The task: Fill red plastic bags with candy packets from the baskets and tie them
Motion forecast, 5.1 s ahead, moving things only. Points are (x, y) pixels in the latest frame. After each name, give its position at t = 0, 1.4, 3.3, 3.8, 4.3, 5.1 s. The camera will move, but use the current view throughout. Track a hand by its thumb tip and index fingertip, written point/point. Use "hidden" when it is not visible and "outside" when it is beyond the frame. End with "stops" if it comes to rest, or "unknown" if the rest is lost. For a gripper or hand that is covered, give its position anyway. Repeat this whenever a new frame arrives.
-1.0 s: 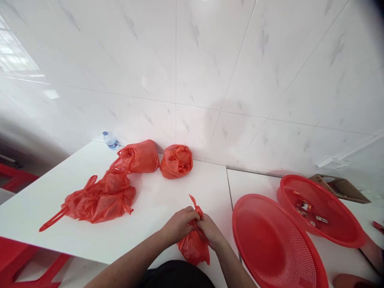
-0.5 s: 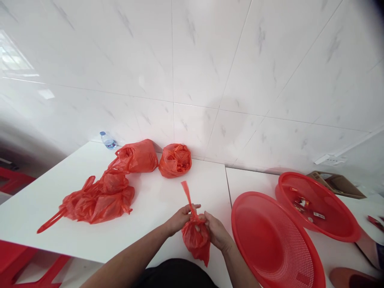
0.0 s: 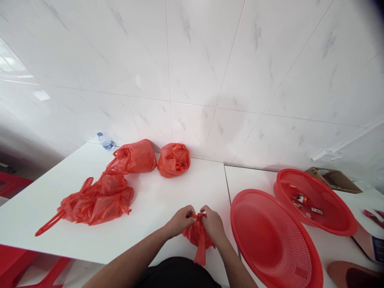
red plastic bag: (199, 234) (178, 240) hidden hidden hidden hidden
bundle of red plastic bags: (174, 160) (174, 160) (172, 156) (173, 157) (179, 168) (183, 180)
left hand: (194, 221)/(193, 219) (173, 235)/(178, 232) (172, 165)/(164, 157) (176, 159)/(178, 148) (179, 175)/(184, 176) (192, 201)/(193, 180)
right hand: (204, 218)/(199, 214) (190, 236)/(189, 235) unknown

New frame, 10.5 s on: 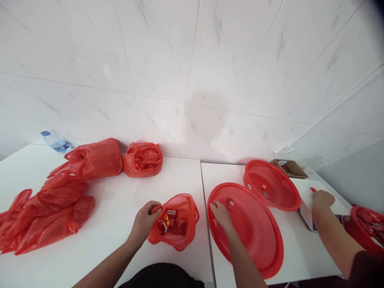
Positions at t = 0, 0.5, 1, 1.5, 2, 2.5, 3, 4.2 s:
red plastic bag: (175, 222) (175, 221) (175, 220) (171, 218) (169, 212) (168, 213) (162, 238) (177, 207)
handful of candy packets: (170, 222) (170, 222) (170, 222) (170, 222) (161, 215) (158, 213) hidden hidden
left hand: (162, 208)/(162, 208) (162, 209)/(161, 207) (158, 207)/(156, 201) (153, 206)/(152, 199) (142, 193)/(142, 186) (145, 202)/(149, 205) (161, 215)/(161, 208) (166, 196)/(166, 198)

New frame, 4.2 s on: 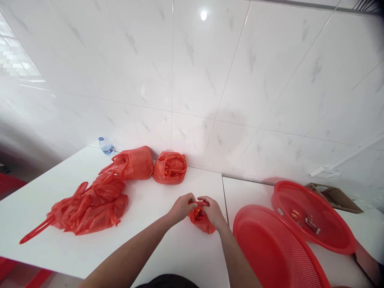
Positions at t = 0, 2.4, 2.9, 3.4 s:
red plastic bag: (203, 218) (136, 193) stops
left hand: (195, 205)/(194, 206) (178, 176)/(181, 170) (177, 171)/(179, 169) (179, 180)/(179, 180)

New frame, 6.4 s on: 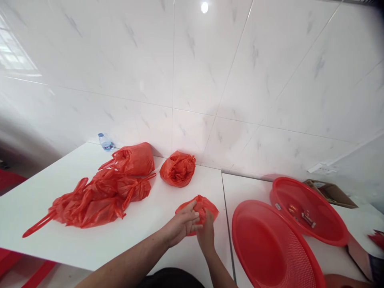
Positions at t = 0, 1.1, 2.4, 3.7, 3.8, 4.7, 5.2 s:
red plastic bag: (199, 211) (198, 221) hidden (187, 215) (186, 213) (156, 235) (168, 236)
red plastic basket: (308, 210) (308, 210) (308, 210) (279, 192) (259, 209) (195, 229) (208, 232)
red plastic basket: (276, 246) (276, 246) (276, 246) (276, 246) (276, 246) (280, 232) (299, 202)
handful of candy packets: (302, 216) (302, 216) (302, 216) (275, 191) (255, 198) (206, 216) (212, 217)
left hand: (199, 213)/(200, 198) (172, 215)/(169, 220) unknown

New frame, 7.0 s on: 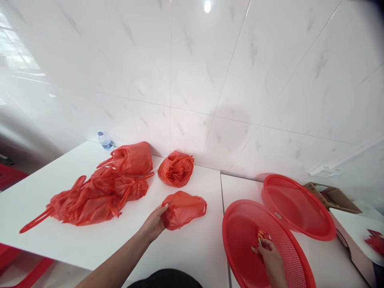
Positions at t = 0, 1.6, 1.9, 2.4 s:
red plastic bag: (183, 210) (188, 218) (187, 218) (181, 220)
handful of candy packets: hidden (189, 221) (189, 221) (181, 224)

